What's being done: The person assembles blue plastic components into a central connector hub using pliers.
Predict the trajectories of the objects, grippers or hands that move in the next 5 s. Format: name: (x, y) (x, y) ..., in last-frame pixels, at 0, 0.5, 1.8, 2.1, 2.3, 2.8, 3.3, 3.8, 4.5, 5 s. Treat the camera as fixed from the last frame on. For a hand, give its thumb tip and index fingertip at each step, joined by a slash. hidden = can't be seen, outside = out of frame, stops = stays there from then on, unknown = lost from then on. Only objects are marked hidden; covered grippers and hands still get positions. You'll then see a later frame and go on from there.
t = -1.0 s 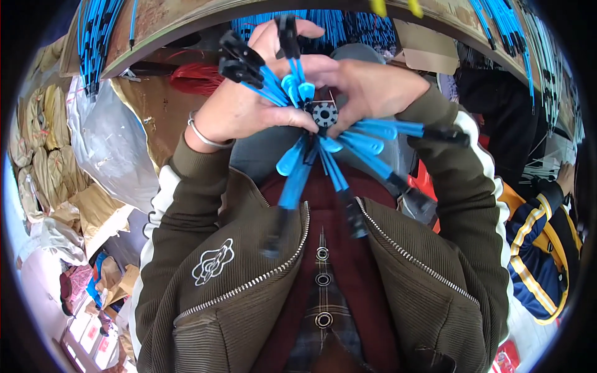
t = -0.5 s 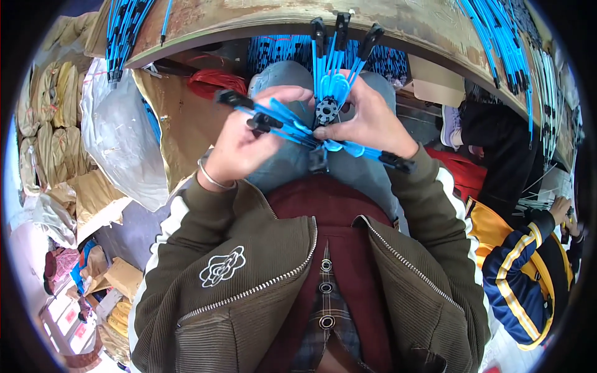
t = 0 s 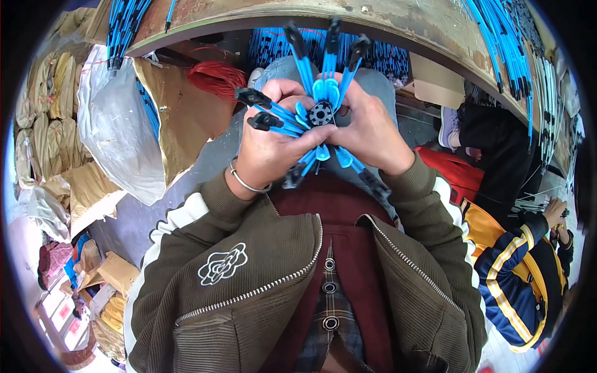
blue rib assembly with black hub: (321, 115) (324, 113) (325, 112) (321, 111) (324, 110) (331, 105) (351, 113) (352, 101) (350, 101) (315, 100)
left hand: (326, 132)/(313, 105) (328, 131)/(316, 113) (330, 130)/(326, 99) (335, 125)/(334, 102) (338, 124)/(337, 104) (347, 126)/(346, 111) (349, 131)/(349, 115) (353, 125)/(351, 108) (353, 124)/(351, 113) (331, 119)/(329, 110)
right hand: (314, 137)/(326, 75) (334, 137)/(336, 104) (335, 130)/(333, 108) (330, 127)/(330, 111) (332, 128)/(332, 112) (347, 128)/(355, 103) (356, 125)/(359, 122) (368, 120)/(367, 114) (402, 100)/(397, 112) (375, 118)/(372, 122)

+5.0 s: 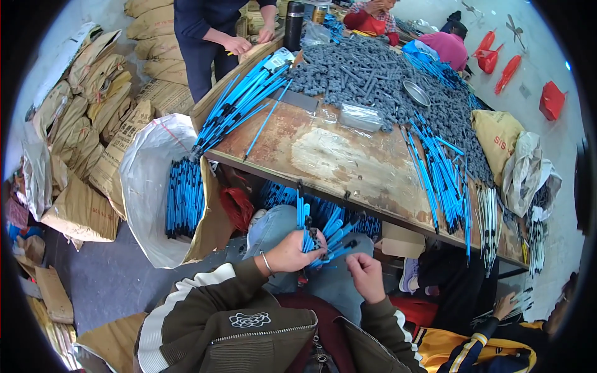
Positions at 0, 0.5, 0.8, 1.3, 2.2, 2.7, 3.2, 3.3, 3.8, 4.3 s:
blue rib assembly with black hub: (317, 242) (323, 249) (317, 241) (308, 241) (286, 239) (293, 232) (295, 236) (294, 237) (310, 240) (319, 229)
left hand: (324, 255)/(324, 250) (326, 262)/(327, 257) (323, 253)/(323, 249) (315, 252)/(316, 247) (307, 251)/(305, 245) (312, 242)/(308, 235) (309, 242)/(306, 238) (311, 243)/(307, 238) (321, 249)/(318, 243) (321, 242)/(319, 238)
right hand: (350, 259)/(348, 262) (336, 268)/(337, 267) (323, 267)/(322, 263) (315, 262)/(313, 253) (306, 258)/(315, 260) (305, 250)/(312, 249) (308, 258)/(312, 254) (309, 257)/(312, 252) (316, 266)/(317, 264) (327, 259)/(328, 254)

